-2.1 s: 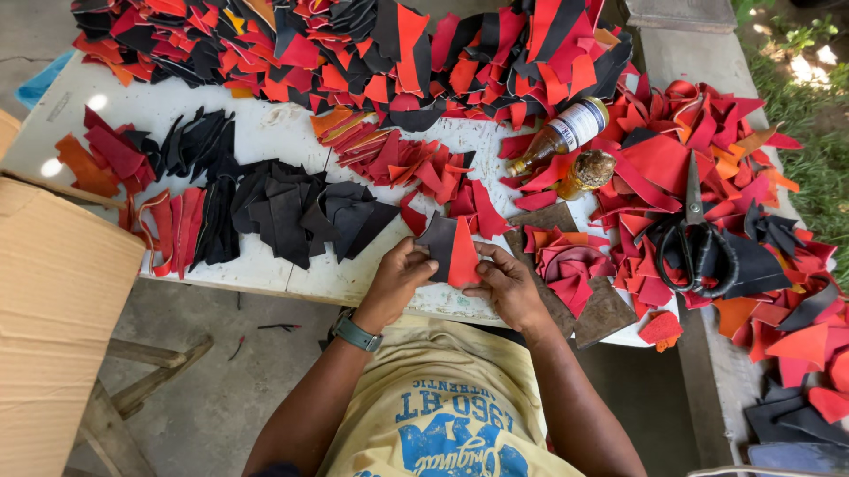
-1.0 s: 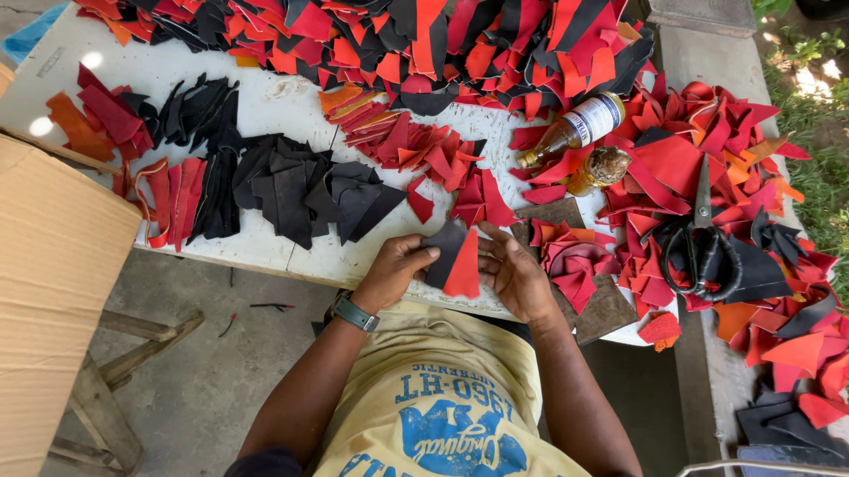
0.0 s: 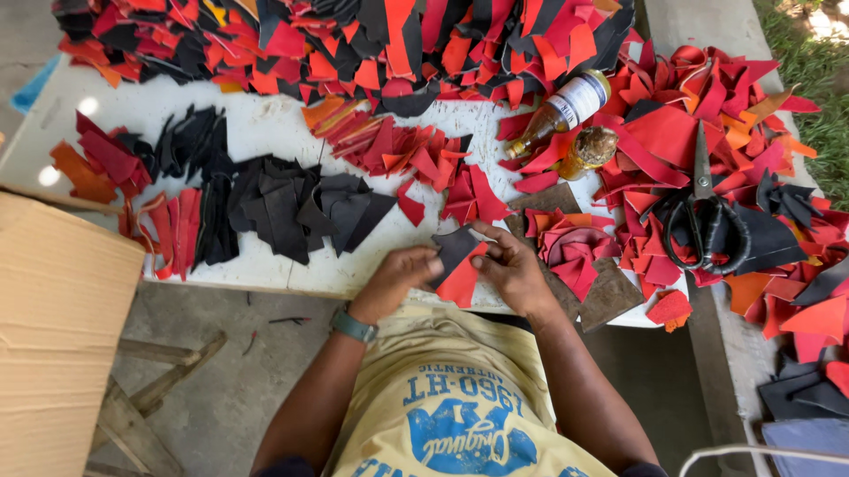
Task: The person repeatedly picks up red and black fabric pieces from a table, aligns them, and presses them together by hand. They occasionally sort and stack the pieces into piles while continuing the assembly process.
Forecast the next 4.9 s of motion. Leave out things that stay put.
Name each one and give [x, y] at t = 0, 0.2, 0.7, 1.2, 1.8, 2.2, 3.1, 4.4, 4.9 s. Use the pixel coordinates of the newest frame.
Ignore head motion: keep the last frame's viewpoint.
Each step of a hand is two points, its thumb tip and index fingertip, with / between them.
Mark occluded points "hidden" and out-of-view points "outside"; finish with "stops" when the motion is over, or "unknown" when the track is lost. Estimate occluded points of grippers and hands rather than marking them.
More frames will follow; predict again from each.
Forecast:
small joined black and orange-red piece: [458, 264] [453, 238] outside [377, 8] [389, 10] [392, 11] [474, 203] outside hidden
long joined orange-red and black piece: [403, 33] [403, 33] [403, 33] [403, 33] [403, 33] [409, 66] [489, 246] [508, 247] [494, 167]
left hand: [435, 265]/[444, 267] [440, 256]/[436, 242] outside [368, 37]/[356, 6] [407, 56]/[411, 26] [394, 54]/[414, 17] [478, 286]/[489, 227] outside [465, 152]/[461, 141]
right hand: [478, 266]/[476, 229] [487, 254]/[490, 223] [473, 289]/[470, 263] [467, 301]/[462, 279] [468, 307]/[463, 283] [467, 309]/[462, 285] [520, 233]/[500, 203] [525, 248]/[550, 206] [503, 174]/[529, 130]

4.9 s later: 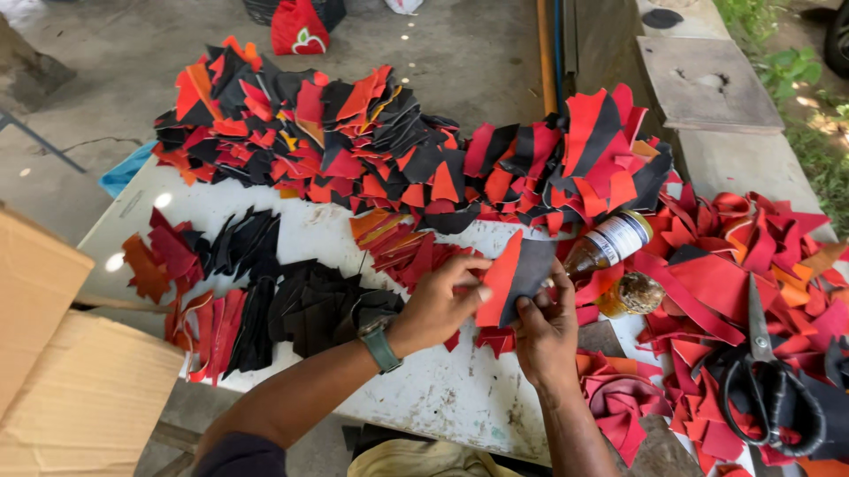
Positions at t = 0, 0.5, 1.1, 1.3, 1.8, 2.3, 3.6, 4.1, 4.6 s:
long joined orange-red and black piece: [517, 280] [347, 99] hidden hidden hidden hidden hidden hidden hidden
black triangular fabric piece: hidden hidden hidden hidden [396, 327] [398, 334] [409, 332] [472, 282] [490, 318]
left hand: [486, 284]/[484, 272] [330, 76]/[326, 76] [405, 303]/[401, 295] [465, 416]/[467, 407] [335, 353]/[338, 336] [395, 323]/[399, 322] [411, 339]/[413, 320] [473, 288]/[472, 273] [485, 325]/[479, 307]
right hand: [523, 302]/[551, 261] [508, 386]/[504, 363] [529, 384]/[534, 375] [545, 347]/[554, 333] [417, 346]/[417, 316] [409, 338]/[412, 328] [559, 308]/[560, 294] [523, 341]/[534, 299] [539, 293]/[545, 301]

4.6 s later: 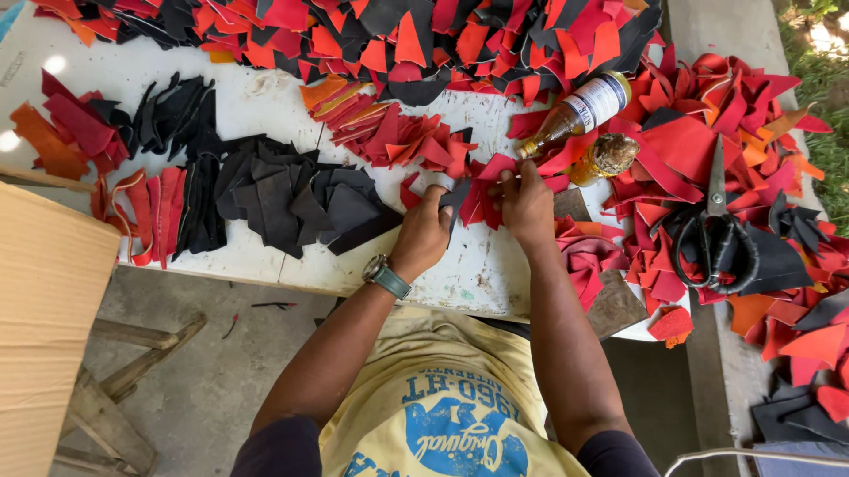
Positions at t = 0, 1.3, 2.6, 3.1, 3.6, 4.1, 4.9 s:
black triangular fabric piece: [455, 199] [460, 163] [438, 239] [405, 222] [329, 211] [339, 117] [388, 107]
curved crimson fabric piece: [496, 179] [506, 198] [464, 256] [459, 254] [471, 266] stops
left hand: [450, 207]/[444, 189] [462, 172]/[457, 157] [430, 238]/[434, 213] [404, 225]/[403, 205] [326, 213]/[325, 196] [341, 149]/[348, 136] [417, 161]/[393, 119]
right hand: [505, 171]/[511, 181] [508, 205]/[514, 199] [467, 278]/[463, 216] [462, 271]/[451, 227] [492, 253]/[494, 223] [494, 172]/[498, 165] [442, 148]/[461, 148]

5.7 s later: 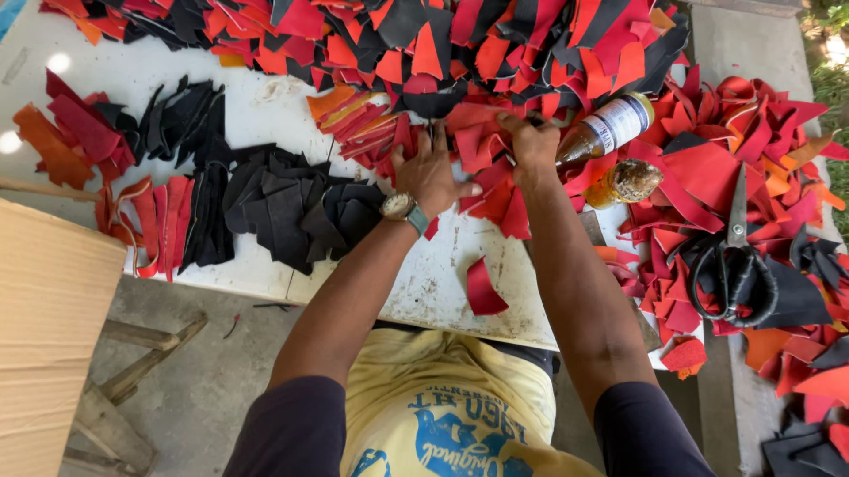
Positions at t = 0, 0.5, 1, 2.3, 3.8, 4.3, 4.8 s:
black triangular fabric piece: [431, 133] [435, 110] [479, 232] [495, 161] [268, 233] [286, 222] [437, 171]
bunch of red fabric scraps: [478, 135] [526, 112] [515, 215] [508, 217] [494, 196] [504, 192] [488, 194]
black fabric scrap: [533, 122] [599, 75] [522, 185] [469, 216] [358, 220] stops
orange-red four-sided fabric piece: hidden hidden hidden hidden [484, 186] [489, 185] [505, 164]
left hand: [482, 191]/[437, 118] [466, 147]/[434, 101] [474, 187]/[506, 197] [495, 186]/[506, 145] [285, 232]/[274, 217] [307, 245]/[275, 207] [447, 191]/[448, 170]
right hand: [503, 112]/[509, 112] [550, 80]/[562, 80] [546, 218]/[551, 193] [497, 214]/[509, 165] [490, 164]/[496, 146] [538, 143]/[548, 118] [490, 190]/[488, 186]

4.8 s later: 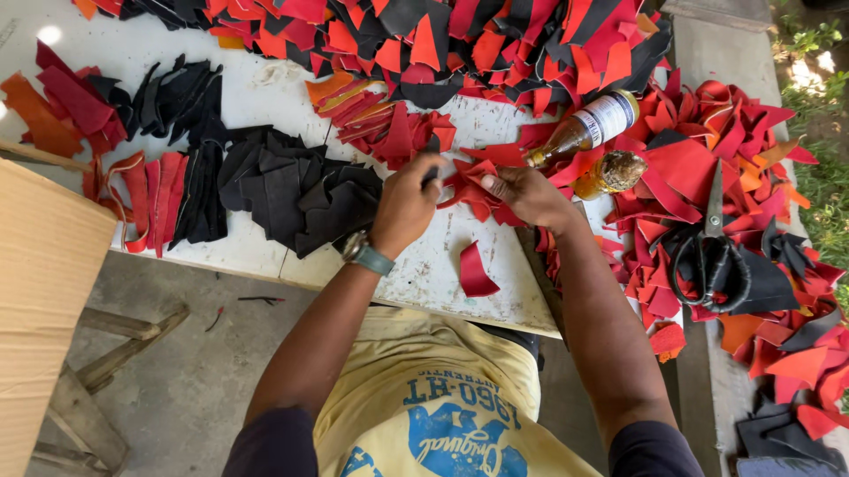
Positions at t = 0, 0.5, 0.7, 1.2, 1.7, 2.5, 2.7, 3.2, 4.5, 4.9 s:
black triangular fabric piece: [431, 159] [445, 172] [441, 171] [443, 158] [440, 161] [409, 140] [396, 123] [407, 180] [437, 237] [430, 226]
bunch of red fabric scraps: [480, 186] [485, 187] [485, 186] [489, 190] [489, 189] [502, 186] stops
orange-red four-sided fabric piece: [496, 158] [490, 166] [488, 164] [482, 162] [483, 159] [460, 190] [461, 187] [509, 146] [502, 157] [502, 157]
orange-red triangular fabric piece: hidden hidden hidden hidden hidden [418, 152] [402, 128] [407, 145] [475, 254] [478, 239]
left hand: [440, 179]/[442, 159] [461, 204]/[449, 179] [465, 209]/[457, 194] [453, 185]/[455, 183] [456, 181]/[450, 193] [409, 161]/[423, 152] [391, 144]/[407, 126] [391, 158]/[405, 154] [440, 264]/[448, 231] [432, 250]/[431, 206]
right hand: [482, 181]/[480, 179] [491, 219]/[469, 178] [476, 204]/[468, 179] [494, 169]/[487, 170] [495, 164]/[494, 170] [477, 219]/[473, 203] [477, 214]/[470, 199] [529, 160]/[521, 164] [465, 278]/[478, 229] [466, 261]/[481, 204]

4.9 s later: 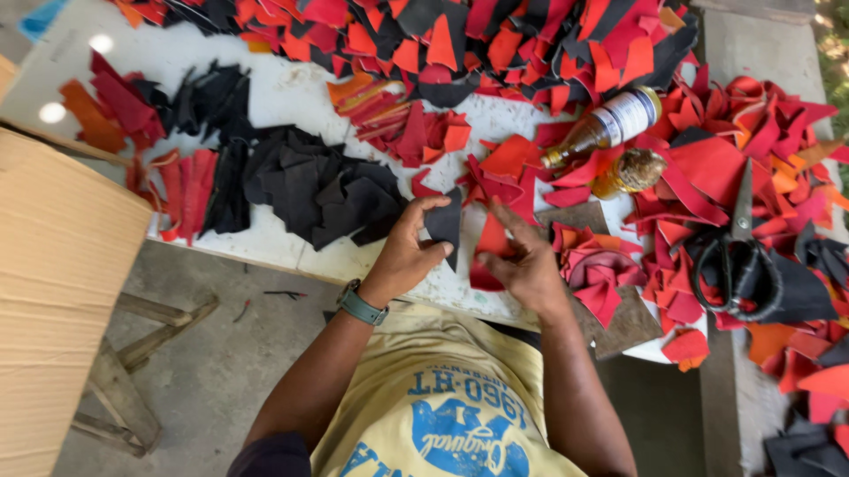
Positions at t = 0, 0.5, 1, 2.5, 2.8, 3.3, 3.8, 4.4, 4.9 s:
black triangular fabric piece: [444, 224] [374, 101] [384, 104] [456, 217] [456, 217] [457, 219] [466, 214] [473, 205] [489, 207]
crimson triangular fabric piece: hidden [413, 134] [415, 145] [475, 239] [471, 238] [473, 239] [493, 230] [504, 221] [519, 220]
left hand: [446, 248]/[446, 205] [384, 118]/[385, 99] [395, 117]/[395, 103] [453, 237]/[458, 206] [454, 238]/[460, 207] [455, 243]/[461, 205] [468, 259]/[469, 200] [477, 253]/[475, 194] [484, 247]/[481, 190]
right hand: [480, 260]/[496, 203] [431, 151]/[432, 130] [422, 148]/[420, 135] [473, 251]/[477, 223] [475, 250]/[473, 228] [477, 251]/[475, 229] [485, 263]/[494, 216] [493, 258]/[504, 212] [496, 253]/[513, 213]

